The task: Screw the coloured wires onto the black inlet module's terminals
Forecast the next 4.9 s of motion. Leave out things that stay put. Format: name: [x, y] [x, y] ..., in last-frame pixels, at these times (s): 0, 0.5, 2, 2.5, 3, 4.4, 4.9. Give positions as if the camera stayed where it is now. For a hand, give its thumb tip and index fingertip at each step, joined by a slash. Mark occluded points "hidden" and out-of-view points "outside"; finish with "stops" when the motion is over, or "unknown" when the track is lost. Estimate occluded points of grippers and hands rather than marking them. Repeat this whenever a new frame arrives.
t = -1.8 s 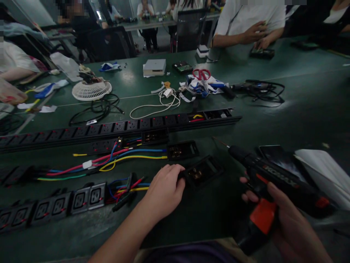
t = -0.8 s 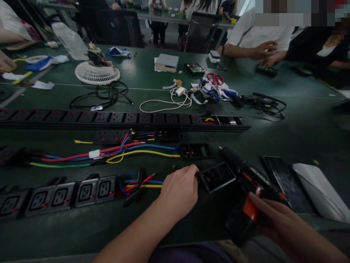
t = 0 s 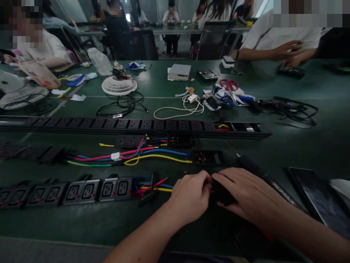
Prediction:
black inlet module: [222, 192] [226, 191] [226, 184] [237, 186] [239, 188] [224, 186] [225, 188]
left hand: [207, 184]/[213, 184] [209, 183]/[212, 186] [212, 181]/[216, 180] [219, 183]/[216, 188] [206, 175]/[209, 173] [198, 188]/[201, 187] [201, 189]/[201, 188]
right hand: [222, 199]/[212, 179] [224, 211]/[212, 180] [217, 189]/[217, 177] [225, 193]/[230, 176] [227, 193]/[233, 181] [222, 196]/[216, 175] [223, 200]/[216, 174]

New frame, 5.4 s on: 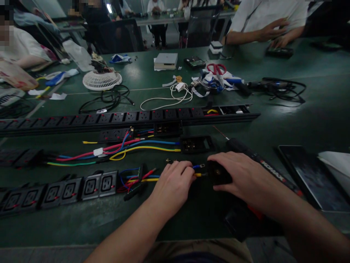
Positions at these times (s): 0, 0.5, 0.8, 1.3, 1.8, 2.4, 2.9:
black inlet module: [220, 173] [214, 172] [211, 174] [211, 177] [212, 177] [208, 177] [212, 176]
right hand: [217, 185]/[209, 160] [213, 185]/[205, 162] [210, 185]/[202, 164] [212, 192]/[201, 168] [215, 190]/[201, 167] [208, 196]/[199, 167] [215, 186]/[203, 163]

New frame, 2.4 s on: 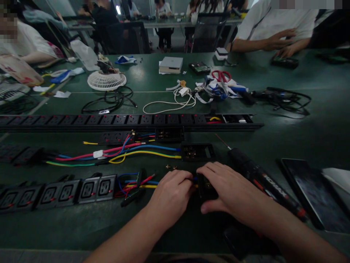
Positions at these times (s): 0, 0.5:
right hand: [207, 207]/[199, 176] [215, 197]/[204, 172]

